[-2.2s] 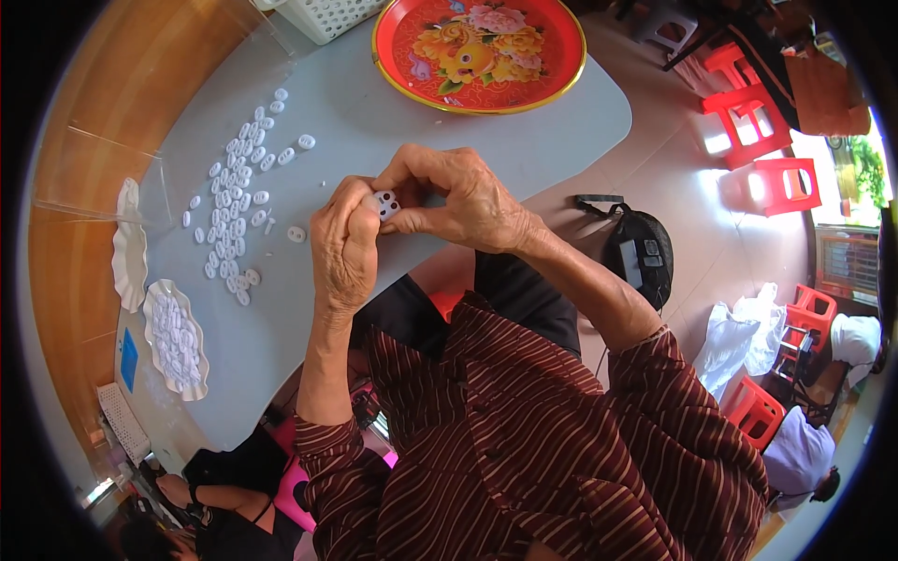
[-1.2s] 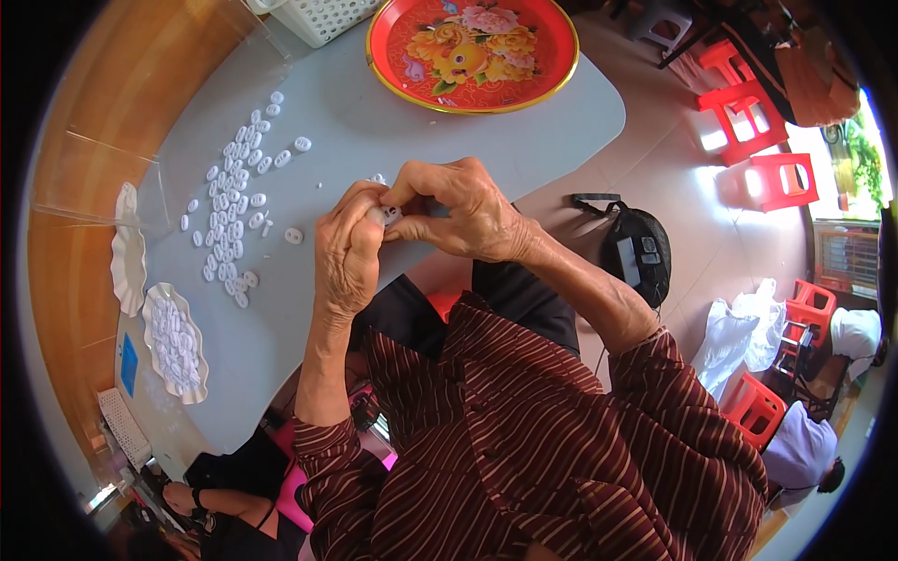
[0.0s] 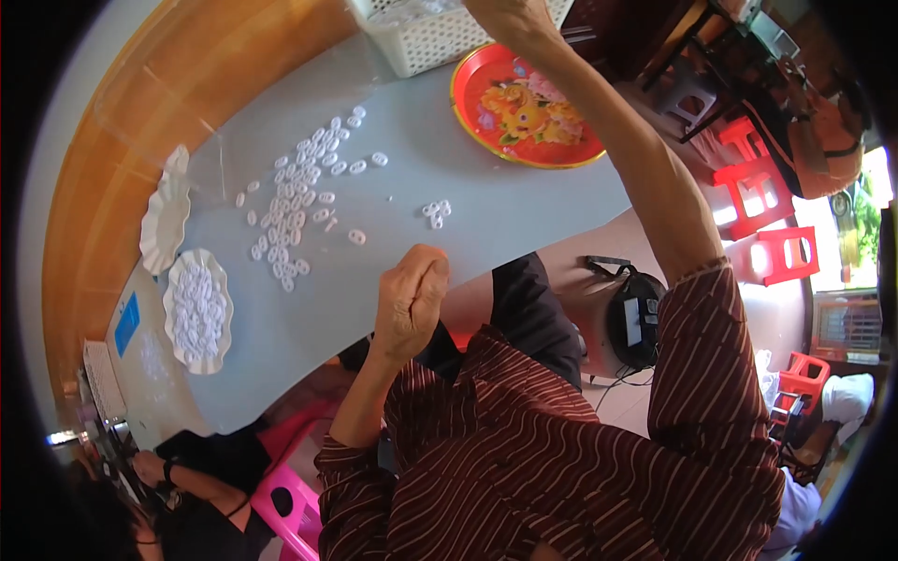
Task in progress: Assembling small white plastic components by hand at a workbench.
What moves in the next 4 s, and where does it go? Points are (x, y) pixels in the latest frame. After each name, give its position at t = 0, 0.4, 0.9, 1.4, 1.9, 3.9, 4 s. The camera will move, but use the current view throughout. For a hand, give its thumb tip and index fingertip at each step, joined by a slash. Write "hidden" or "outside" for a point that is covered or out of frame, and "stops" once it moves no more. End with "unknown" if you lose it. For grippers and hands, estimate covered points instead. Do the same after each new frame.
white two-hole plastic insert: hidden hidden hidden hidden (399, 209) (441, 224) (433, 225)
left hand: (437, 265)/(437, 276) (404, 270)/(406, 283) (396, 264)/(399, 270) (368, 233)/(371, 236) (385, 209)/(396, 211) (432, 223)/(439, 223) (425, 223)/(433, 223)
right hand: outside (341, 199)/(335, 198) (413, 192)/(408, 192) (417, 210)/(422, 204) (411, 204)/(408, 203) (503, 132)/(500, 122) (492, 136)/(488, 125)

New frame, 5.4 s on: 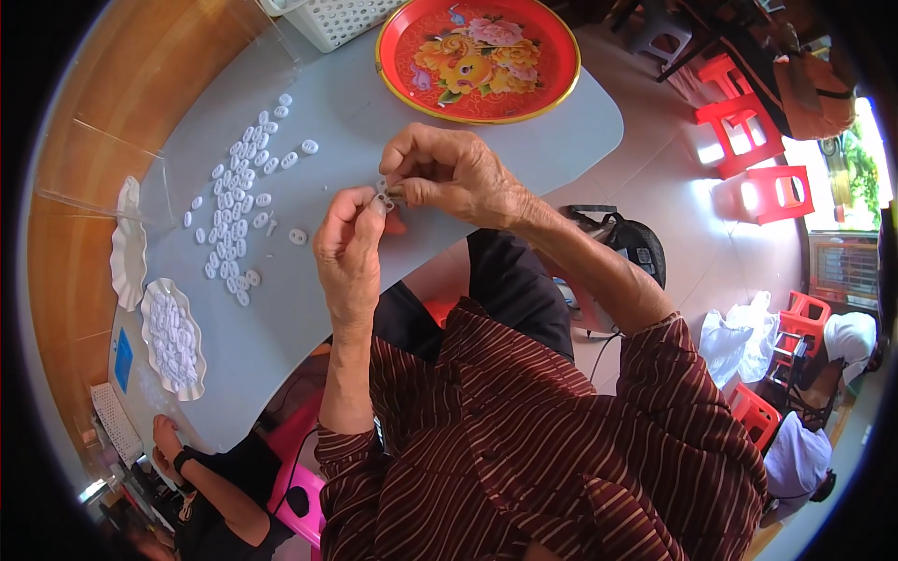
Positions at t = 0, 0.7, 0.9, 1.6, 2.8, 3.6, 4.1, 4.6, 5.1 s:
white two-hole plastic insert: (384, 202) (384, 200) (379, 206) (385, 205) (394, 214) (389, 204) (399, 185) (393, 200) (387, 193)
white oval plastic shell: (297, 236) (297, 236) (297, 236) (297, 236) (297, 236) (297, 236) (297, 236) (314, 228) (373, 187)
left hand: (373, 201)/(381, 199) (377, 200)/(387, 201) (372, 203)/(386, 202) (379, 205)/(389, 207) (389, 217)/(395, 218) (391, 211)/(399, 203) (281, 242)/(281, 227) (314, 231)/(311, 231) (368, 193)/(379, 189)
right hand: (398, 192)/(391, 174) (392, 195)/(394, 189) (393, 196)/(391, 193) (394, 194)/(394, 191) (393, 202)/(400, 194) (397, 201)/(402, 195) (403, 194)/(401, 189) (400, 204)/(395, 198) (396, 197)/(395, 191)

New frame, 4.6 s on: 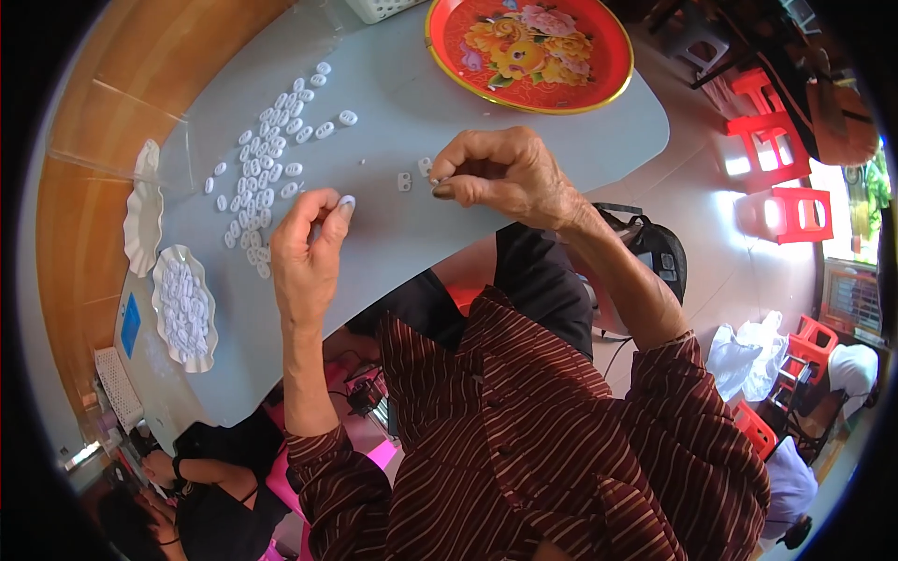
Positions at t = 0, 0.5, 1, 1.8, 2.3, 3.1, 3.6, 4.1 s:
white two-hole plastic insert: (436, 181) (432, 173) (441, 167) (436, 157) (438, 159) (440, 159) (436, 172) (438, 183)
white oval plastic shell: (347, 203) (419, 165) (421, 166) (424, 168) (412, 140) (437, 145) (433, 161) (439, 176)
left hand: (346, 206)/(342, 206) (411, 171)/(422, 168) (422, 169)/(425, 165) (413, 162)/(429, 167) (397, 143)/(414, 156) (429, 150)/(427, 164) (415, 151)/(415, 171) (416, 171)/(419, 183)
right hand: (444, 186)/(439, 179) (442, 178)/(440, 171) (444, 173)/(444, 169) (443, 162)/(435, 155) (444, 167)/(444, 153) (445, 162)/(444, 140) (430, 195)/(427, 147) (437, 199)/(441, 168)

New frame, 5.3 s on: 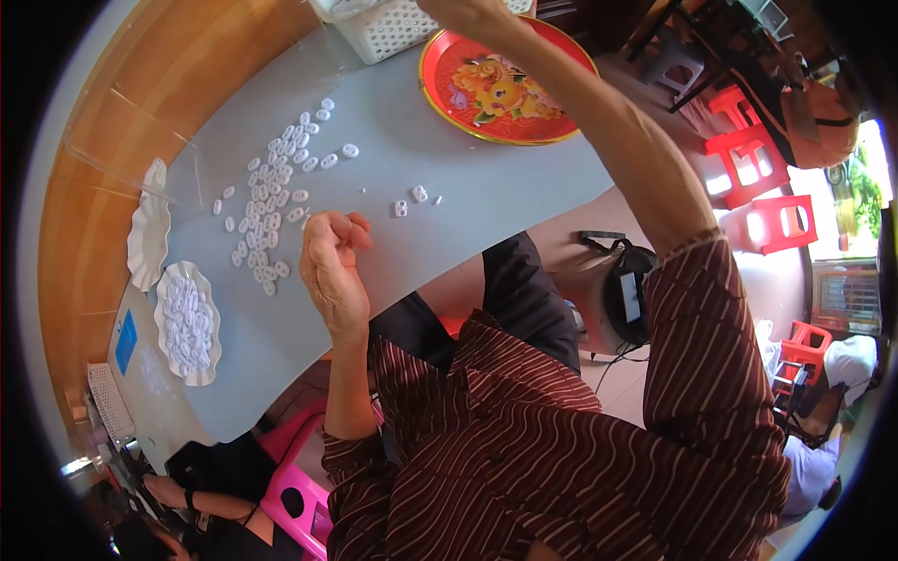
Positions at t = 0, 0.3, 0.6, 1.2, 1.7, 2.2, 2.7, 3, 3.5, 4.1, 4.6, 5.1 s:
white two-hole plastic insert: (418, 194) (418, 194) (408, 191) (397, 206) (418, 210) (421, 223) (432, 220) (396, 221) (422, 203) stops
left hand: (316, 227)/(345, 236) (329, 224)/(354, 237) (354, 215)/(371, 229) (379, 201)/(393, 210) (401, 207)/(411, 216) (417, 220)/(424, 226) (425, 217)/(431, 222) (398, 212)/(407, 220) (410, 203)/(415, 209) (413, 199)/(417, 202) stops
right hand: outside (408, 184)/(412, 174) (414, 193)/(416, 182) (407, 202)/(397, 193) (431, 143)/(432, 140) (464, 112)/(462, 108) (479, 113)/(481, 103) (434, 169)/(431, 160) (424, 188)/(417, 176) (430, 186)/(425, 167) (427, 186)/(422, 167) (418, 187)/(423, 194)

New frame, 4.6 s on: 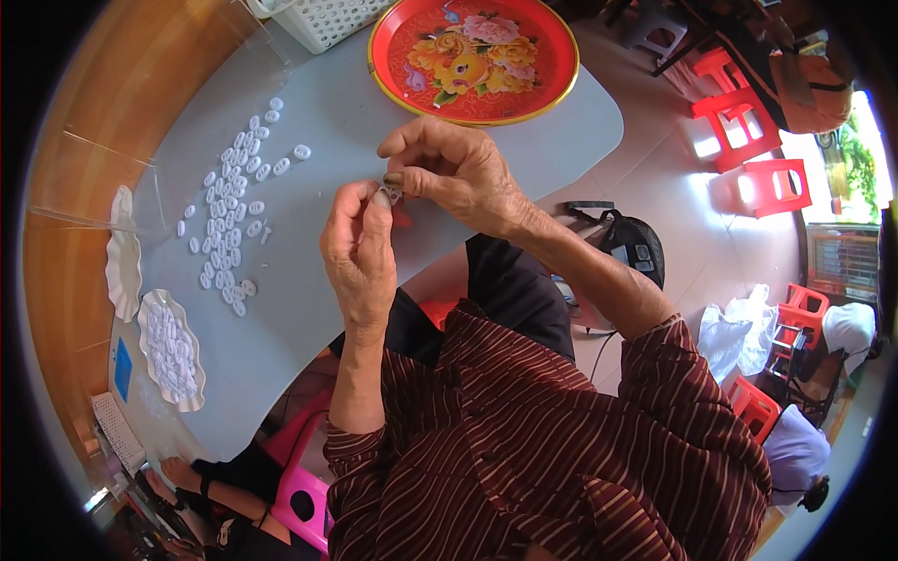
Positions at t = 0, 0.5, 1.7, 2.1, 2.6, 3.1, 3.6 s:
white two-hole plastic insert: (391, 192) (389, 194) (388, 189) (389, 186) (393, 179) (388, 180) (396, 175)
white oval plastic shell: (302, 151) (302, 151) (302, 151) (302, 151) (302, 151) (329, 153) (350, 161)
left hand: (382, 192)/(388, 192) (378, 195)/(388, 192) (386, 197)/(397, 198) (383, 195)/(396, 195) (303, 157)/(300, 150) (323, 166)/(330, 141) (344, 167)/(339, 158)
right hand: (395, 177)/(389, 155) (385, 178)/(392, 185) (389, 169)/(402, 182) (389, 180)/(400, 188) (392, 172)/(400, 176) (388, 186)/(387, 183) (394, 185)/(388, 175)

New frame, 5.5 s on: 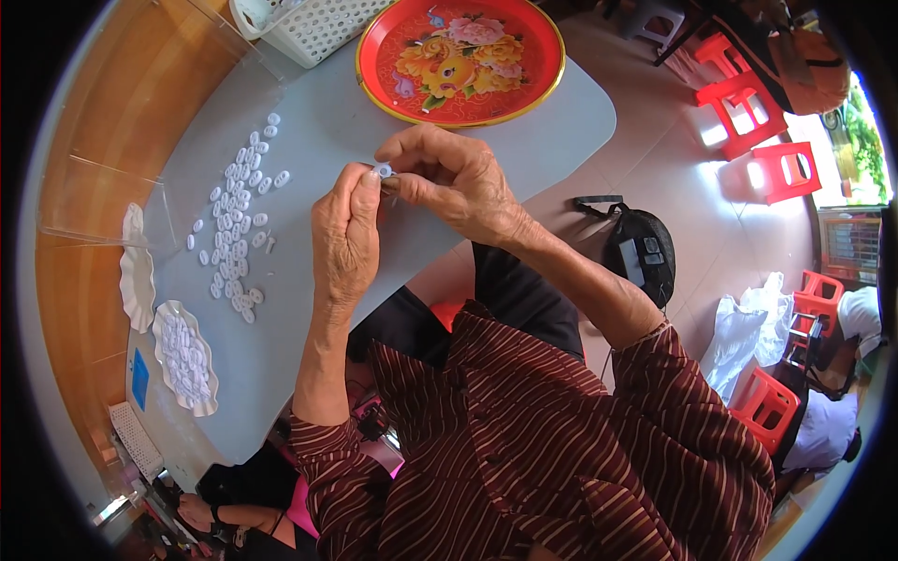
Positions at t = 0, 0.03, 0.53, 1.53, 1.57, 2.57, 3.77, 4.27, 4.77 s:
white two-hole plastic insert: (390, 184) (390, 184) (388, 192) (385, 206) (386, 206) (384, 188) stops
white oval plastic shell: (382, 171) (383, 171) (380, 184) (380, 200) (381, 200) (378, 181) stops
left hand: (370, 170)/(375, 187) (370, 170)/(374, 188) (365, 173)/(363, 198) (372, 185)/(381, 212) (371, 186)/(380, 212) (361, 177)/(365, 202) (354, 173)/(361, 192) (365, 178)/(370, 185) (358, 176)/(366, 185)
right hand: (393, 187)/(383, 159) (393, 187)/(384, 159) (383, 214)/(383, 175) (387, 224)/(397, 196) (385, 225)/(395, 195) (384, 202)/(380, 176) (386, 191)/(381, 168) (394, 182)/(388, 161) (383, 199)/(379, 170)

